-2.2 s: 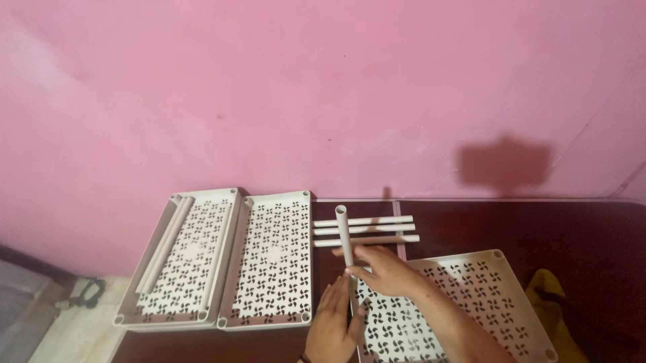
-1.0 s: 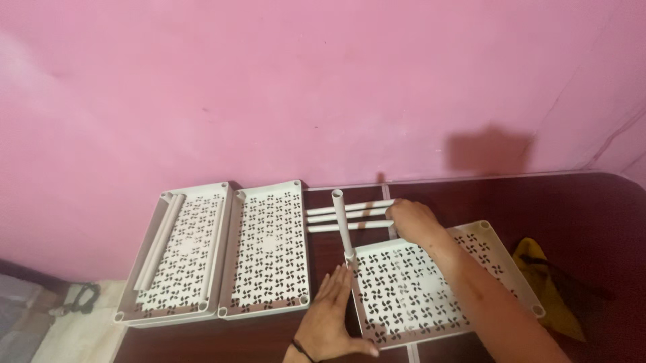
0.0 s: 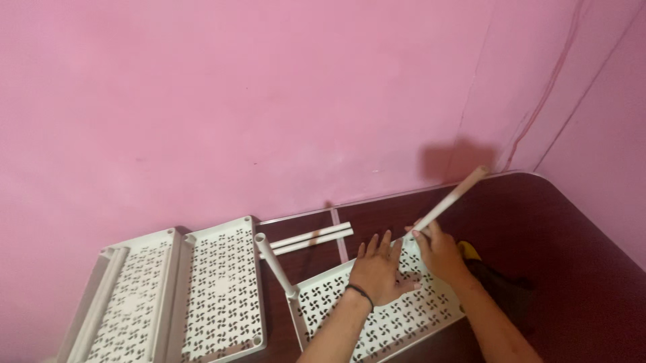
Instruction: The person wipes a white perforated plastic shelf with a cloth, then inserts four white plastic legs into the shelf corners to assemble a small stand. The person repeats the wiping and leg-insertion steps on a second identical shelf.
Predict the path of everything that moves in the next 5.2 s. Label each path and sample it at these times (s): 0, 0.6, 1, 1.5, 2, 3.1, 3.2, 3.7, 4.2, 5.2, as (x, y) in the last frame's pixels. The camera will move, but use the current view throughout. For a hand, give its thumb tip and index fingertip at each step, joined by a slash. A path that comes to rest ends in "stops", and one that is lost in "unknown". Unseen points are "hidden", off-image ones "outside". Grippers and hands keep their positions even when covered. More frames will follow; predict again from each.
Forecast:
white perforated shelf: (373, 308) (373, 306) (376, 306) (374, 310) (360, 310) (351, 301) (347, 300) (358, 299) (360, 302) (362, 288)
white plastic leg: (448, 201) (421, 203) (418, 183) (384, 189) (364, 194) stops
white plastic leg: (308, 243) (308, 243) (308, 243) (308, 243) (308, 243) (306, 218) (323, 214) (452, 222) (415, 194) (404, 196)
left hand: (420, 286)/(397, 239) (423, 289)/(398, 248) (420, 293)/(397, 254) (407, 285)/(379, 244) (371, 302)/(362, 261) (351, 289)/(356, 258) (361, 313)/(361, 271) (387, 294)/(354, 264) (398, 260)/(370, 231) (391, 257)/(366, 234)
right hand: (417, 232)/(419, 222) (411, 238)/(413, 230) (413, 234)/(412, 230) (410, 239)/(413, 239) (412, 256)/(415, 259) (358, 233)/(351, 213) (374, 230)/(371, 217) (410, 237)/(412, 233) (397, 227)/(401, 221) (396, 218)/(397, 213)

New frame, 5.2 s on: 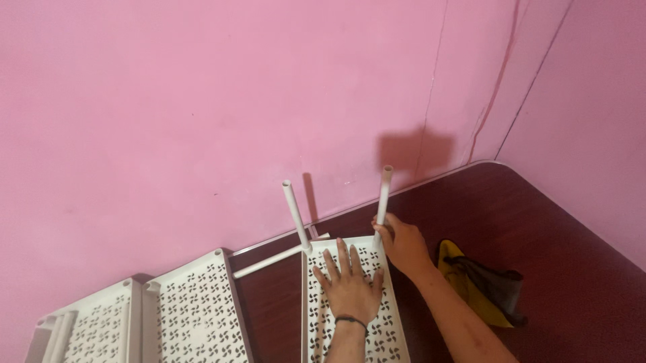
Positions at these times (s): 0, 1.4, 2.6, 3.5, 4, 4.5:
white perforated shelf: (353, 308) (305, 341) (341, 286) (346, 299) stops
white plastic leg: (383, 204) (240, 244) stops
white plastic leg: (280, 256) (276, 270) (417, 214) (417, 200) (394, 196) (392, 198)
left hand: (379, 270)/(350, 248) (352, 333)/(318, 310) (356, 281)/(315, 263) (379, 281)/(346, 255) (375, 279)/(344, 257) (375, 277)/(343, 256)
right hand: (378, 228)/(379, 222) (322, 245)/(319, 245) (382, 245)/(385, 247) (392, 234)/(397, 233) (387, 233)/(392, 235) (394, 228)/(396, 201)

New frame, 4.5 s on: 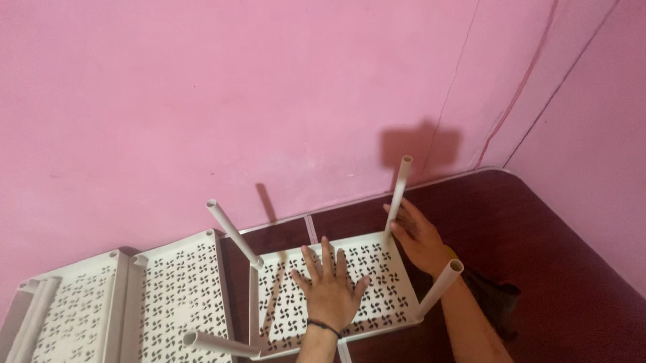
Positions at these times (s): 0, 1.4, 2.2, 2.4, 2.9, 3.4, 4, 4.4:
white perforated shelf: (333, 292) (333, 290) (326, 271) (320, 267) (353, 236) (374, 226) (385, 231) (376, 237)
white perforated shelf: (180, 302) (180, 302) (180, 302) (180, 302) (180, 302) (180, 302) (180, 302) (176, 323)
white plastic leg: (398, 194) (394, 192) (421, 155) stops
yellow and black cloth: (489, 300) (489, 300) (489, 300) (489, 300) (489, 300) (489, 300) (502, 317) outside
left hand: (369, 275)/(338, 251) (344, 337)/(317, 299) (317, 314)/(301, 290) (310, 309)/(296, 297) (341, 277)/(332, 266) (361, 266)/(356, 258) (374, 276)/(366, 262) (226, 319)/(198, 307)
right hand: (392, 225)/(397, 198) (383, 227)/(384, 214) (455, 213)/(447, 215) (354, 298)/(334, 282) (399, 258)/(376, 254) (422, 249)/(402, 244) (432, 281)/(438, 256) (399, 334)/(396, 316)

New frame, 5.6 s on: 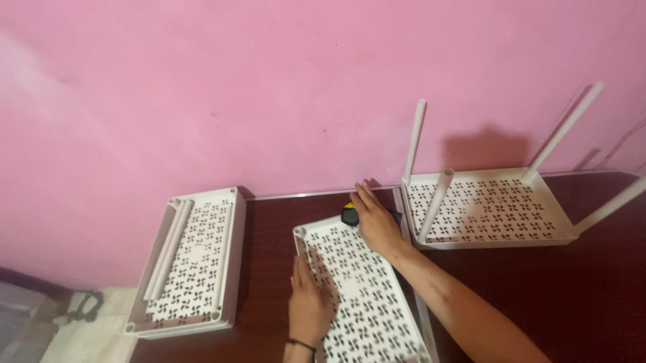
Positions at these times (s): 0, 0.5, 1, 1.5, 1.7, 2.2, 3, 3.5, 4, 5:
white perforated shelf: (358, 292) (383, 301) (384, 304) (382, 302) (378, 302) (380, 298) (379, 301) (381, 301) (381, 302) (375, 302)
yellow and black cloth: (358, 215) (336, 231) (330, 238) (336, 246) (333, 249) (330, 249) (323, 250) (322, 253) (321, 252) (332, 254)
left hand: (330, 287)/(297, 254) (335, 273)/(315, 257) (330, 271)/(320, 250) (327, 263)/(319, 246) (323, 265)/(317, 247) (332, 274)/(320, 252) (330, 280)/(309, 253) (332, 283)/(310, 255) (331, 282)/(309, 256) (319, 273)/(316, 259)
right hand: (368, 218)/(355, 194) (332, 244)/(322, 223) (337, 268)/(325, 242) (337, 259)/(322, 241) (339, 265)/(320, 250) (316, 252)/(326, 245) (313, 254)/(329, 253) (313, 249)/(328, 246) (312, 245)/(325, 241) (334, 259)/(319, 246)

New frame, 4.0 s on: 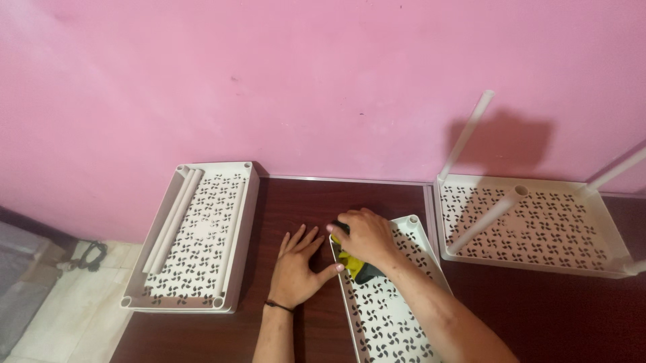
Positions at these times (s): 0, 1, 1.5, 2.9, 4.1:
yellow and black cloth: (353, 255) (363, 260) (371, 258) (401, 252) (375, 246)
left hand: (344, 270)/(320, 238) (331, 258)/(328, 242) (332, 258)/(328, 239) (329, 248)/(325, 227) (359, 260)/(337, 220)
right hand: (326, 227)/(339, 223) (347, 244)/(332, 228) (355, 239)/(347, 230) (389, 217)/(387, 213) (359, 220)/(359, 208)

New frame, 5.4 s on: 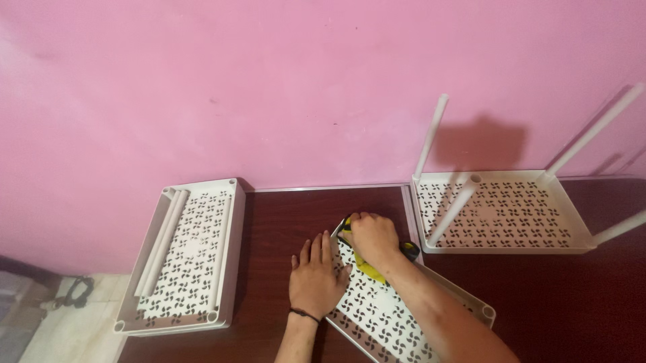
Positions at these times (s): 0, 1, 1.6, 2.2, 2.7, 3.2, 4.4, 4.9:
white perforated shelf: (392, 300) (393, 296) (389, 299) (390, 299) (392, 299) (387, 307) (379, 311) (369, 307)
yellow and black cloth: (370, 255) (368, 250) (366, 250) (370, 257) (374, 260) (385, 272) (410, 299) (432, 323)
left hand: (348, 268)/(323, 231) (347, 266)/(323, 232) (346, 267)/(332, 229) (346, 267)/(330, 228) (348, 267)/(332, 228) (353, 266)/(337, 229) (358, 275)/(336, 244) (348, 267)/(334, 247)
right hand: (342, 235)/(358, 226) (345, 232)/(356, 224) (351, 232)/(358, 224) (356, 231)/(354, 224) (360, 228)/(361, 230) (377, 251)/(377, 239) (393, 270)/(376, 239) (422, 294)/(397, 258)

